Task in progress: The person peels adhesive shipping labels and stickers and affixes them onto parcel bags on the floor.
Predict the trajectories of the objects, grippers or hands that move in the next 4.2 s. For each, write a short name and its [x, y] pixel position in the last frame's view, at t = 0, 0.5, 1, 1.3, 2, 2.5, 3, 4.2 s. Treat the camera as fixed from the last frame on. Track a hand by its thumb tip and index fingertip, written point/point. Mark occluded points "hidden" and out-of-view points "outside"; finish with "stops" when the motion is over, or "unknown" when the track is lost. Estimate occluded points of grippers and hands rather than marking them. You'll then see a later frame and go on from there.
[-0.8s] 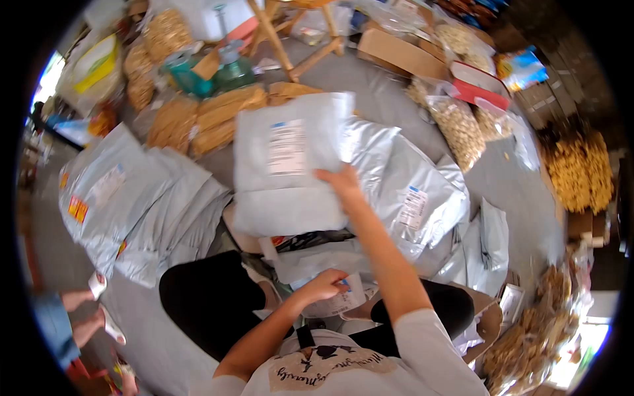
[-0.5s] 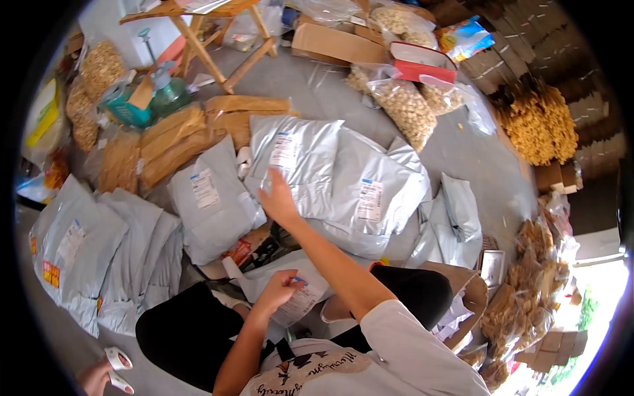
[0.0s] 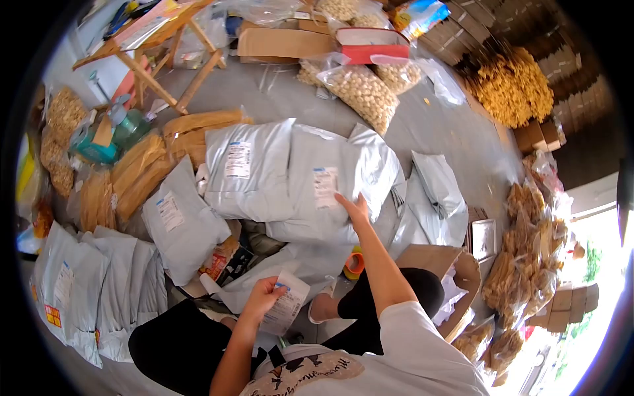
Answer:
large grey labeled parcel bag: [322, 186] [328, 173] stops
crinkled medium grey parcel bag: [377, 166] [379, 169] [381, 172] [391, 208] [404, 204] stops
strip of white shipping labels: [283, 303] [293, 291] [312, 245] [327, 239] [366, 217] [378, 235] [369, 227] [327, 255]
left hand: [286, 289]/[291, 284] [292, 278]/[295, 273] [305, 235]/[308, 232] [320, 223]/[323, 219] [360, 225]/[360, 223] [379, 231]/[383, 231] [372, 219]/[377, 217] [319, 266]/[324, 261]
right hand: [338, 194]/[349, 191] [380, 183]/[389, 186] [383, 194]/[385, 196] [394, 235]/[397, 235] [381, 210]/[380, 208] [388, 231]/[391, 217] [395, 204]/[391, 200] [386, 219]/[391, 212]

